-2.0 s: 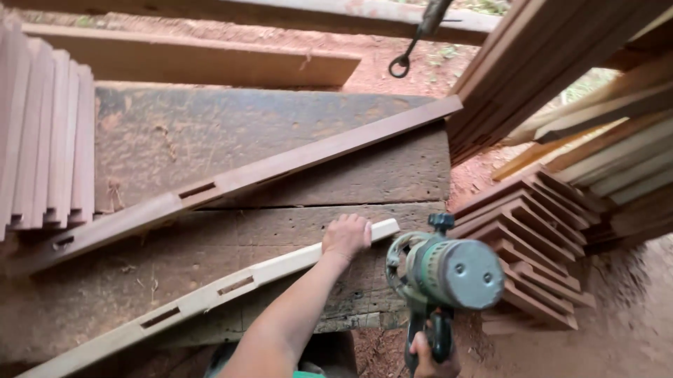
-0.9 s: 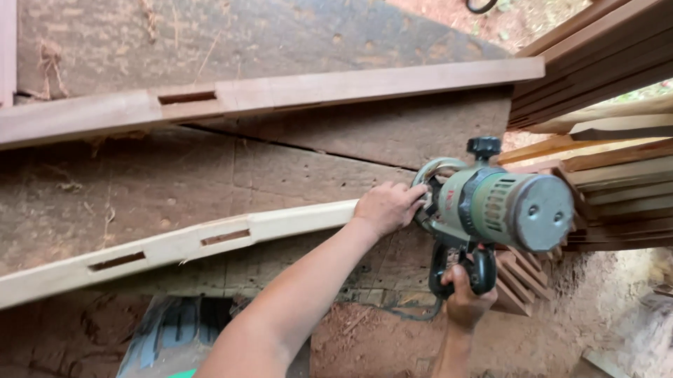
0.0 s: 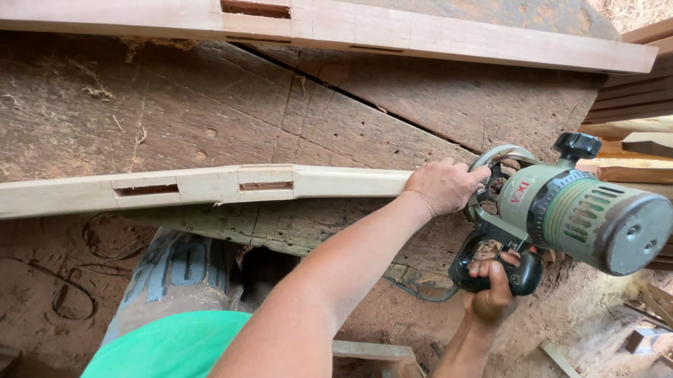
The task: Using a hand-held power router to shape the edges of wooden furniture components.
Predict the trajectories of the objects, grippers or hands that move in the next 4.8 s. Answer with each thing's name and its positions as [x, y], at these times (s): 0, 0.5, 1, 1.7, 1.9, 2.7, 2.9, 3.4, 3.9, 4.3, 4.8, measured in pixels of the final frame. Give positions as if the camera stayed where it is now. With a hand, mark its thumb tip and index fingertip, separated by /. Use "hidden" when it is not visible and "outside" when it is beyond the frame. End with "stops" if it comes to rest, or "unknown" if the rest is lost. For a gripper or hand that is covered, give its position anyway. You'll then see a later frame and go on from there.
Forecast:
green hand-held power router: [563, 210] [556, 210] [552, 214] [554, 216] [557, 211] [549, 205] [545, 207] [537, 241] [481, 282] [490, 272] [477, 277]
left hand: [475, 184]/[472, 176] [467, 183]/[467, 178] [468, 184]/[468, 178] [471, 184]/[468, 177] [472, 181]/[468, 174] [468, 178]/[463, 168] [466, 180]/[462, 170] [463, 179]/[466, 167] [465, 197]/[468, 182] [408, 201]/[446, 187] [349, 199]/[352, 163]
right hand: [497, 264]/[508, 256] [496, 261]/[503, 258] [488, 263]/[495, 257] [487, 263]/[494, 260] [495, 263]/[500, 258] [495, 258]/[499, 254] [488, 263]/[492, 258] [473, 288]/[491, 277] [436, 336]/[440, 327] [443, 325]/[440, 318] [429, 323]/[428, 316]

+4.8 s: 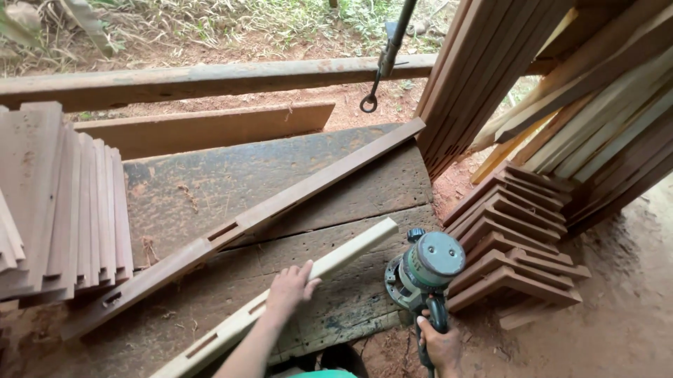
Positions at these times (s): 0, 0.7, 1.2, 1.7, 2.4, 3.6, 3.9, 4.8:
green hand-held power router: [424, 270] [425, 269] [428, 272] [417, 282] [425, 274] [409, 231] stops
pale curved wooden piece with mortises: [233, 327] [227, 324] [251, 333] outside [216, 346] [247, 340] stops
left hand: [318, 278]/[309, 260] [325, 264]/[312, 236] [366, 259]/[359, 236] [373, 239]/[361, 229] [370, 229]/[365, 232] [371, 237]/[358, 228] stops
right hand: [423, 320]/[422, 318] [425, 322]/[425, 317] [433, 324]/[435, 322] [427, 341]/[427, 331] [429, 331]/[434, 322] [398, 280]/[401, 274] [398, 278]/[400, 273] [404, 272]/[406, 268]

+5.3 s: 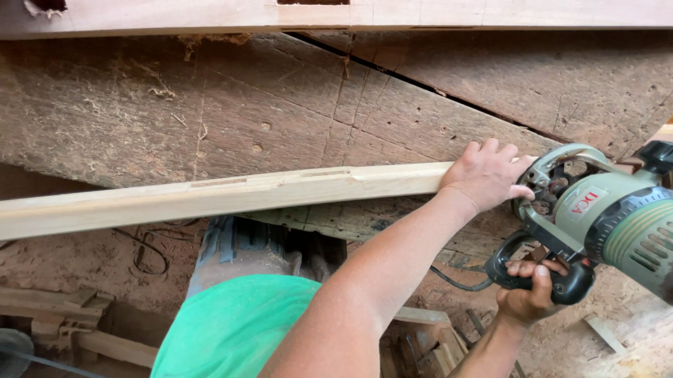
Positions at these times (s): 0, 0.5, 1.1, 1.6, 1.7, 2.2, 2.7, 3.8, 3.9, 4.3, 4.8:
green hand-held power router: [612, 220] [611, 218] [608, 206] [612, 199] [612, 197] [622, 199] [599, 219] [519, 255] [524, 254] [520, 256] [542, 254]
pale curved wooden piece with mortises: [272, 189] [273, 190] [271, 191] [271, 190] [270, 190] [271, 192] [272, 199] [285, 188] [287, 186] [256, 184] [251, 191]
left hand: [530, 193]/[516, 158] [532, 195]/[503, 168] [526, 185]/[502, 167] [526, 178]/[501, 167] [526, 178]/[501, 167] [526, 178]/[499, 170] [513, 173]/[503, 161] [501, 167]/[476, 158] [503, 166]/[482, 159] [511, 161]/[491, 153] [510, 159]/[493, 152]
right hand: [544, 268]/[550, 266] [550, 270]/[554, 268] [548, 260]/[553, 256] [551, 254]/[555, 250] [552, 254]/[556, 248] [554, 251]/[558, 245] [535, 270]/[542, 261] [469, 299]/[471, 293] [471, 298]/[474, 291] [473, 299]/[474, 293] [487, 306]/[496, 295]

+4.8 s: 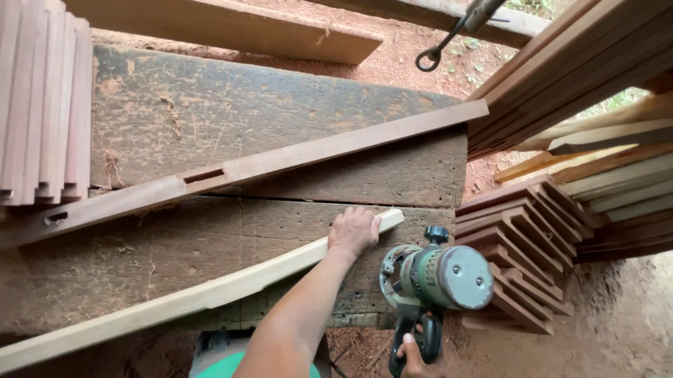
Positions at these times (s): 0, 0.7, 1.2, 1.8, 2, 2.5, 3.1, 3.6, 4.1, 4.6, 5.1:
green hand-held power router: [433, 279] [448, 236] [443, 227] [438, 223] [438, 221] [436, 216] [436, 216] [436, 250] [414, 293] [415, 303] [414, 295]
pale curved wooden piece with mortises: [187, 301] [189, 299] [188, 302] [190, 297] [191, 297] [187, 298] [190, 297] [198, 289] [221, 285] [290, 260] [307, 257]
left hand: [376, 218]/[368, 217] [386, 234]/[381, 209] [382, 224]/[382, 211] [379, 221]/[378, 210] [379, 220]/[378, 208] [378, 218]/[376, 207] [383, 219]/[382, 203] [376, 217]/[378, 204] [378, 230]/[380, 214] [274, 278]/[277, 252] [296, 264]/[297, 243]
right hand: [411, 339]/[418, 328] [425, 288]/[430, 275] [430, 278]/[431, 274] [423, 274]/[425, 269] [426, 274]/[427, 269] [430, 268]/[428, 264] [423, 263]/[428, 261] [412, 304]/[415, 296] [389, 347]/[391, 344] [388, 352]/[385, 348] [388, 342]/[388, 340]

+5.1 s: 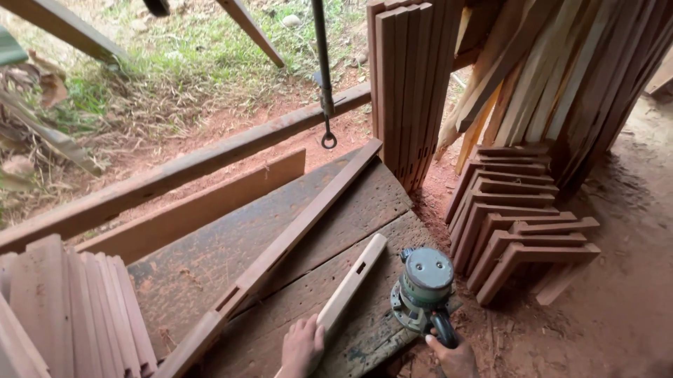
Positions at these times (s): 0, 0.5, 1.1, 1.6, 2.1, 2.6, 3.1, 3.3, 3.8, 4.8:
green hand-held power router: [423, 288] [423, 282] [417, 284] [417, 271] [406, 228] [398, 229] [380, 225] [377, 221] [373, 223] [373, 228]
pale curved wooden piece with mortises: [328, 318] outside outside outside outside outside outside outside outside outside
left hand: [323, 328]/[315, 313] [342, 309]/[333, 289] [347, 269]/[342, 275] [345, 265]/[341, 276] [347, 265]/[340, 280] [346, 263]/[343, 274] [362, 263]/[339, 249] [361, 263]/[343, 250] [357, 259]/[347, 254] [351, 254]/[346, 253]
right hand: [432, 339]/[433, 338] [434, 333]/[435, 329] [431, 332]/[431, 327] [440, 314]/[440, 307] [431, 265]/[428, 259] [422, 269]/[418, 261] [409, 259]/[405, 253] [408, 256]/[403, 250] [405, 257]/[401, 254] [401, 265]/[392, 255]

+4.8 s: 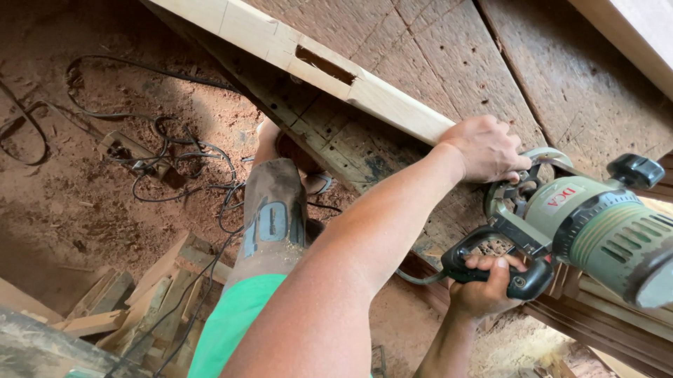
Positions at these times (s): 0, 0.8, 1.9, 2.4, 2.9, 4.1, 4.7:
green hand-held power router: [591, 225] [603, 224] hidden hidden [511, 256] [553, 225] [488, 189]
pale curved wooden piece with mortises: [261, 35] [265, 27] outside outside outside [341, 3] outside
left hand: [512, 167]/[512, 155] [516, 163]/[516, 153] [519, 136]/[498, 129] [532, 140]/[502, 135] [433, 82]/[433, 81] [277, 19]/outside [278, 1]/outside
right hand: [501, 261]/[522, 250] [516, 260]/[519, 258] unknown

